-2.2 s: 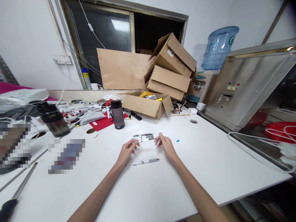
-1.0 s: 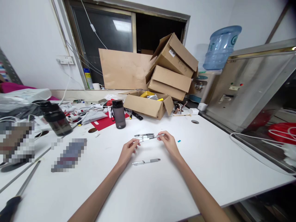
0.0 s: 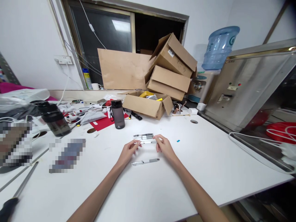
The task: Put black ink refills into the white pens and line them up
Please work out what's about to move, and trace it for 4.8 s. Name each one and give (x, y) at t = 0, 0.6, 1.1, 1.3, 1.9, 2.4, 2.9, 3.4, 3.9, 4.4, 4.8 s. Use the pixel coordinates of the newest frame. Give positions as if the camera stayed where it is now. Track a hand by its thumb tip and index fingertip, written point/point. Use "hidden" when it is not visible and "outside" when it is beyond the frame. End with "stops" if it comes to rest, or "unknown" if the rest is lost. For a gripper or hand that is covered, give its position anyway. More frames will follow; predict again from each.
white pen: (147, 142) (147, 141) (147, 141) (147, 141) (148, 143) (147, 143) (145, 142) (140, 148) (147, 144) (163, 139) (163, 140)
left hand: (141, 142)/(142, 145) (139, 141)/(141, 144) (140, 141)/(141, 144) (140, 141)/(141, 145) (142, 145)/(144, 144) (141, 143)/(142, 145) (140, 141)/(141, 142) (141, 142)/(142, 145) (146, 147)/(146, 150) (141, 145)/(143, 148) (142, 146)/(143, 149)
right hand: (155, 137)/(153, 140) (157, 138)/(154, 138) (155, 139)/(153, 139) (155, 140)/(152, 139) (156, 137)/(154, 141) (155, 139)/(152, 140) (152, 140)/(150, 142) (149, 143)/(146, 142) (151, 139)/(148, 140) (171, 128)/(171, 130) (172, 130)/(173, 131)

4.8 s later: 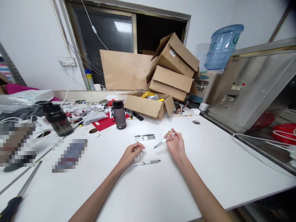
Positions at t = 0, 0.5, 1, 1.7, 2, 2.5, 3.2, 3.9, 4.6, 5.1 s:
white pen: (164, 141) (163, 141) (164, 141) (165, 140) (165, 140) (166, 140) (166, 140) (166, 140) (151, 140) (148, 150)
left hand: (142, 147)/(144, 150) (143, 148)/(145, 150) (143, 148)/(145, 150) (143, 149)/(145, 150) (143, 149)/(145, 150) (143, 149)/(145, 150) (143, 149)/(145, 151) (143, 149)/(145, 151) (142, 146)/(144, 144) (146, 148)/(146, 149)
right hand: (173, 131)/(174, 133) (174, 130)/(173, 131) (174, 131)/(174, 130) (177, 131)/(178, 135) (176, 133)/(177, 136) (177, 131)/(177, 133) (176, 132)/(177, 133) (176, 130)/(175, 132) (153, 141)/(151, 138) (150, 146)/(149, 149)

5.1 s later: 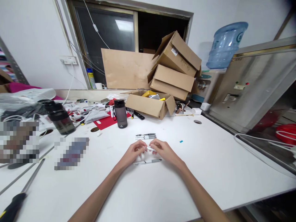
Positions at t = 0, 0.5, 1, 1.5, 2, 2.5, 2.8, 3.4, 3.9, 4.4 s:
white pen: (149, 149) (147, 144) (147, 158) stops
white pen: (146, 138) (146, 138) (146, 138) (146, 138) (146, 138) (146, 138) (146, 138) (152, 139) (150, 145) (154, 148)
left hand: (147, 147)/(147, 148) (138, 142)/(138, 146) (139, 158)/(138, 160) (136, 160)/(136, 161) (134, 140)/(134, 139) (135, 141)/(135, 140) (135, 142)/(135, 140) (143, 144)/(146, 137) (147, 148)/(148, 147) (150, 152)/(153, 150)
right hand: (152, 145)/(150, 148) (157, 141)/(159, 148) (158, 157)/(157, 159) (156, 157)/(155, 158) (158, 144)/(157, 139) (157, 143)/(155, 138) (158, 144)/(155, 138) (162, 143)/(159, 142) (161, 144)/(156, 144) (164, 147)/(160, 146)

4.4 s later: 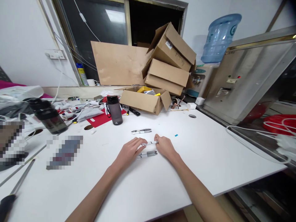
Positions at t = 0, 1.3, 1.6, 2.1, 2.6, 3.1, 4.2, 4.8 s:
white pen: (148, 143) (143, 141) (140, 139) (140, 140) (140, 141) (139, 139) (137, 137) (137, 136)
grey pen grip tip: hidden (151, 141) (150, 139) (150, 140) (150, 140) (150, 138) (153, 134) (160, 130)
left hand: (145, 147)/(147, 145) (139, 140)/(139, 145) (135, 137)/(133, 146) (134, 136)/(133, 147) (134, 137)/(135, 144) (133, 136)/(136, 144) (132, 135)/(135, 142) (131, 135)/(134, 142)
right hand: (159, 142)/(156, 141) (153, 143)/(152, 143) (149, 138)/(150, 143) (149, 139)/(148, 143) (148, 139)/(146, 141) (148, 140)/(146, 139) (151, 135)/(150, 132) (159, 131)/(157, 131)

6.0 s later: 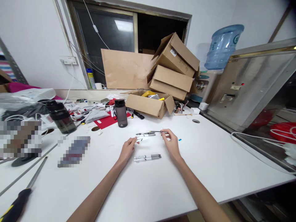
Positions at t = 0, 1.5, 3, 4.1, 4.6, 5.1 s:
black ink refill: (156, 131) (156, 131) (160, 135) (153, 138) (151, 139) (150, 137)
right hand: (163, 133)/(161, 132) (163, 132)/(161, 132) (167, 129)/(167, 142) (158, 135)/(160, 144) (156, 139)/(155, 142) (159, 135)/(155, 137)

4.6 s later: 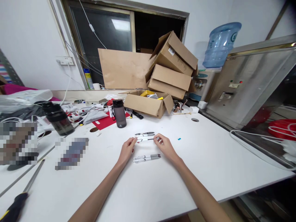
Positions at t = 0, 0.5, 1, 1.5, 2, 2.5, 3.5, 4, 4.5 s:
grey pen grip tip: hidden (156, 138) (160, 133) (158, 135) (156, 138) (156, 138) (154, 140) stops
right hand: (155, 139)/(154, 141) (158, 135)/(154, 136) (160, 133)/(158, 132) (157, 136)/(156, 135) (154, 139)/(153, 137) (154, 139)/(152, 138) stops

